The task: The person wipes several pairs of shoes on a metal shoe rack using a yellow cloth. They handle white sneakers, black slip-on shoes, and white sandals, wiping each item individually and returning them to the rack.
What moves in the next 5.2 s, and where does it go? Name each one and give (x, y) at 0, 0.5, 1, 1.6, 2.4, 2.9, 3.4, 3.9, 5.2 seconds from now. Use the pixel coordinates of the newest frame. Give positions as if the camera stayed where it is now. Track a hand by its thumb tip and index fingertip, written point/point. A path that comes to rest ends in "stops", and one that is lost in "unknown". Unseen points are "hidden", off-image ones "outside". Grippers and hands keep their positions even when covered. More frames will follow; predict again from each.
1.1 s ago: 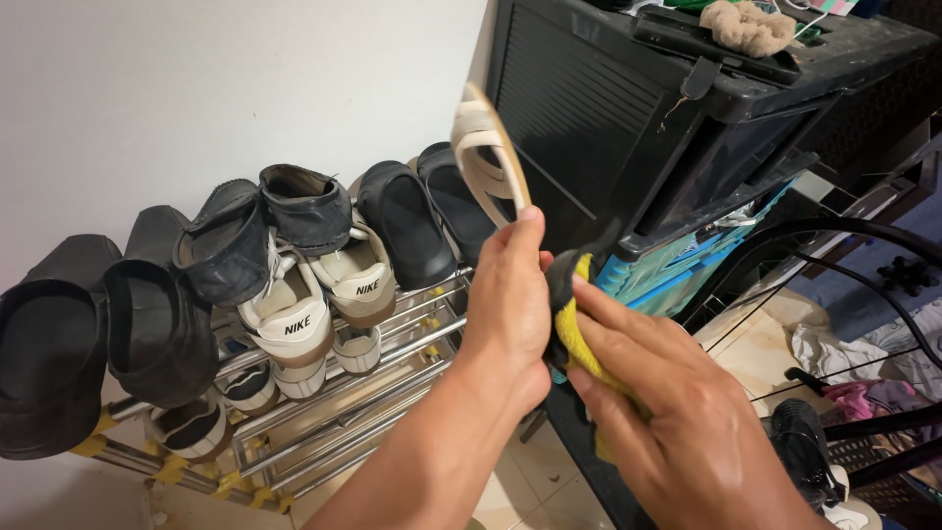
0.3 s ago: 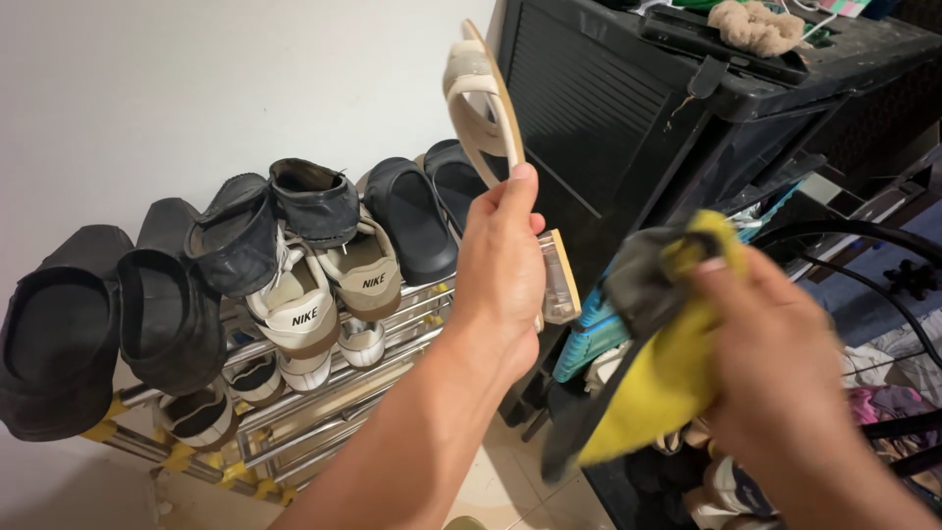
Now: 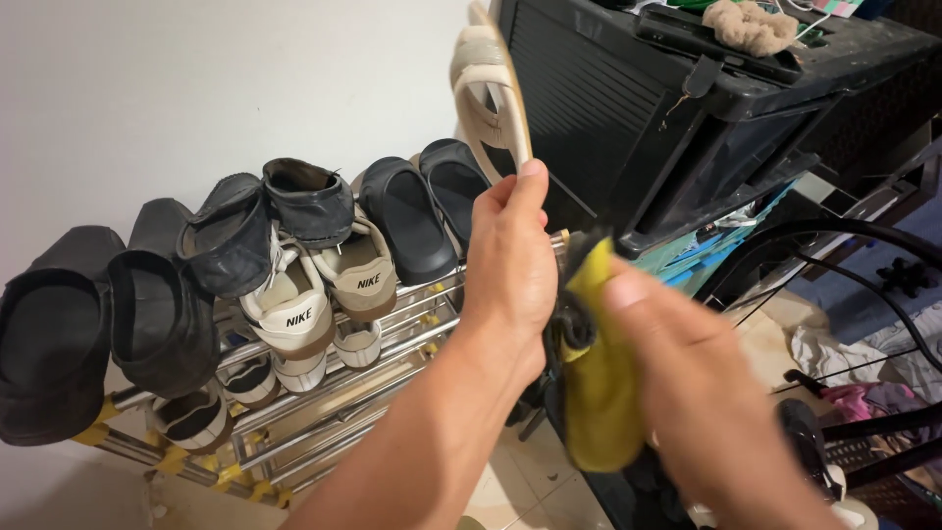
white heeled sandal: (509, 152) (528, 177) (493, 197) (494, 193) (483, 185) (497, 176) (480, 205) (497, 230) (560, 259)
yellow cloth with grey trim: (595, 361) (585, 379) (581, 394) (578, 386) (571, 387) (583, 373) (560, 366) (578, 361) (601, 370)
left hand: (527, 165)/(533, 178) (561, 178)/(544, 203) (540, 179)/(540, 217) (544, 173)/(546, 208) (523, 163)/(535, 205) (547, 168)/(534, 200) (522, 181)/(537, 234) (536, 202)/(512, 233) (565, 226)/(560, 248)
right hand: (620, 278)/(590, 275) (597, 285)/(569, 261) (579, 325)/(552, 289) (588, 301)/(564, 285) (586, 318)/(558, 281) (583, 285)/(566, 278) (567, 332)/(567, 262) (631, 269)/(568, 265) (609, 220)/(567, 254)

